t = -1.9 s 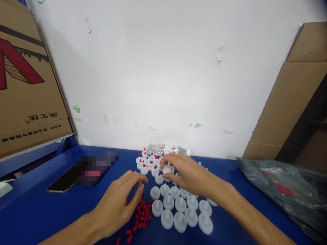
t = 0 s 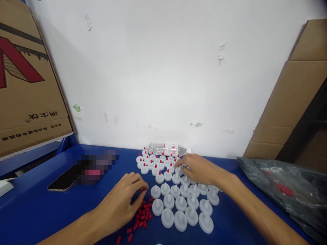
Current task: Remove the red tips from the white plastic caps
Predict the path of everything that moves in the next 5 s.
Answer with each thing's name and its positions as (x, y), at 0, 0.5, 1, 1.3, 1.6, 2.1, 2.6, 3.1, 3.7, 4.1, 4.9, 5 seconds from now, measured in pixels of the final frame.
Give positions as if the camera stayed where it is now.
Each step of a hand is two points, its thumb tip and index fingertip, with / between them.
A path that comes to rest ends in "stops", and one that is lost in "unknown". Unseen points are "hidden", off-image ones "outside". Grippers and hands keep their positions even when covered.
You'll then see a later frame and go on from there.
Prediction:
white plastic cap: (168, 176) (167, 176) (161, 183) (164, 180) (166, 177) (170, 172) (167, 176) hidden hidden hidden hidden (167, 177)
small red tip: (160, 173) (160, 173) (160, 173) (160, 173) (160, 173) (160, 173) (160, 173) (153, 178) (141, 187) hidden hidden hidden
left hand: (145, 189)/(148, 194) (144, 191)/(149, 193) (145, 189)/(149, 185) (143, 190)/(144, 204) (141, 174)/(132, 196) (146, 185)/(150, 188) (147, 190)/(152, 193) (146, 186)/(151, 189) (144, 187)/(144, 196) (140, 179)/(135, 197) (143, 184)/(148, 185) (142, 185)/(148, 186)
right hand: (186, 167)/(175, 168) (172, 179)/(165, 180) (157, 190)/(155, 186) (153, 198)/(149, 201) (164, 183)/(157, 192) (167, 169)/(175, 180) (166, 173)/(175, 184) (156, 179)/(162, 188) (151, 190)/(145, 193) (146, 185)/(145, 195) (158, 172)/(164, 183) (162, 165)/(168, 178)

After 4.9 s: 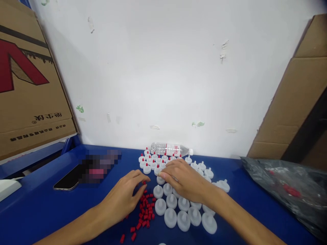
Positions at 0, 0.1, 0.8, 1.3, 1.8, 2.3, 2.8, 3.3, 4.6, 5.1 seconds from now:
white plastic cap: hidden hidden (177, 165) (157, 194) (159, 194) (170, 179) (178, 168) hidden hidden hidden
white plastic cap: hidden hidden hidden hidden hidden hidden hidden hidden (177, 163) (157, 173)
left hand: (146, 183)/(151, 184) (145, 184)/(151, 185) (147, 184)/(152, 186) (146, 189)/(145, 200) (152, 191)/(144, 199) (137, 178)/(127, 204) (148, 179)/(148, 190) (147, 183)/(153, 186) (149, 191)/(156, 193) (148, 186)/(147, 187)
right hand: (161, 172)/(167, 183) (164, 165)/(171, 177) (169, 168)/(173, 163) (159, 193)/(150, 198) (155, 198)/(155, 196) (159, 195)/(154, 207) (171, 157)/(170, 165) (172, 164)/(179, 176) (173, 162)/(173, 159) (154, 186)/(147, 183)

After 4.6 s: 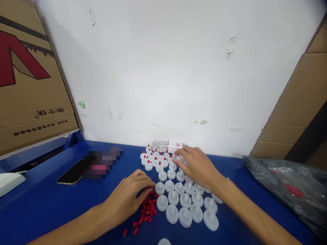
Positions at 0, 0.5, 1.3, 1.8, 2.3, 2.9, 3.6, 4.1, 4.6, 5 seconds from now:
white plastic cap: (179, 160) (160, 170) (172, 160) (181, 165) hidden hidden hidden hidden hidden hidden
white plastic cap: hidden hidden hidden hidden hidden (183, 157) (163, 174) (174, 163) (182, 154) (183, 158)
left hand: (151, 187)/(158, 190) (151, 182)/(149, 183) (143, 162)/(131, 180) (152, 174)/(152, 180) (152, 180)/(156, 182) (150, 184)/(156, 186) (149, 175)/(153, 169) (149, 176)/(142, 192) (153, 179)/(149, 187) (149, 181)/(152, 184)
right hand: (175, 159)/(176, 156) (157, 182)/(150, 180) (168, 162)/(166, 167) (178, 159)/(184, 169) (182, 152)/(184, 160) (183, 150)/(186, 161) (161, 176)/(161, 175) (153, 183)/(152, 191) (184, 149)/(186, 158) (183, 152)/(188, 163)

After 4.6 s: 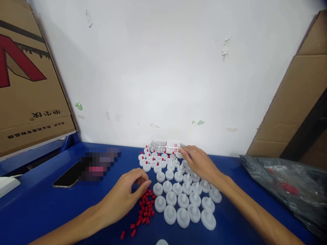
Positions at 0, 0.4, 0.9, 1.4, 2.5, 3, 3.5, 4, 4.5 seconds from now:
left hand: (150, 180)/(146, 189) (146, 182)/(150, 185) (146, 182)/(151, 185) (143, 177)/(150, 182) (143, 179)/(137, 195) (146, 182)/(148, 185) (142, 181)/(149, 181) (142, 182)/(148, 184) (140, 176)/(147, 178)
right hand: (181, 149)/(183, 158) (180, 153)/(185, 164) (176, 156)/(174, 160) (165, 153)/(171, 161) (165, 164)/(160, 170) (169, 156)/(174, 158) unknown

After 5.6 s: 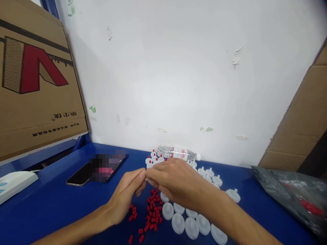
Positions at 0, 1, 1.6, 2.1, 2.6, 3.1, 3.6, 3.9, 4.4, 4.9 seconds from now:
white plastic cap: hidden hidden hidden (170, 165) (163, 173) (155, 183) (163, 173) (167, 168) (172, 162) hidden
left hand: (144, 170)/(140, 191) (147, 185)/(156, 182) (147, 188)/(156, 182) (147, 181)/(154, 181) (152, 178)/(154, 174) (152, 178)/(150, 190) (148, 168)/(141, 185) (145, 170)/(137, 182) (153, 173)/(153, 180) (147, 181)/(150, 185)
right hand: (162, 179)/(155, 185) (172, 162)/(174, 160) (171, 163)/(172, 164) (168, 162)/(169, 163) (163, 178)/(150, 157) (156, 190)/(142, 170) (165, 179)/(146, 179) (157, 172)/(148, 177) (171, 158)/(167, 160) (169, 166)/(174, 176)

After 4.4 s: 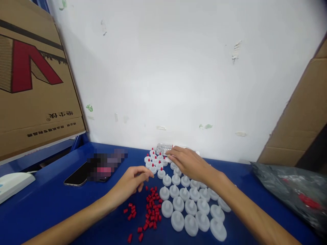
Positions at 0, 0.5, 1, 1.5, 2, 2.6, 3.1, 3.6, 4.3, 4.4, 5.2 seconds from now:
white plastic cap: hidden hidden hidden hidden (169, 162) (154, 170) (167, 165) (178, 160) hidden hidden hidden
left hand: (152, 172)/(152, 179) (146, 180)/(149, 184) (146, 183)/(150, 186) (147, 184)/(151, 188) (149, 179)/(152, 183) (150, 172)/(148, 175) (150, 168)/(144, 182) (144, 162)/(139, 172) (146, 178)/(152, 174) (146, 179)/(151, 179) (146, 182)/(151, 185)
right hand: (170, 156)/(166, 158) (168, 164)/(173, 174) (170, 157)/(170, 159) (167, 162)/(168, 160) (168, 158)/(170, 163) (158, 170)/(153, 173) (151, 170)/(145, 176) (176, 153)/(173, 154) (168, 161)/(168, 163) (169, 158)/(170, 162) (164, 168)/(165, 168)

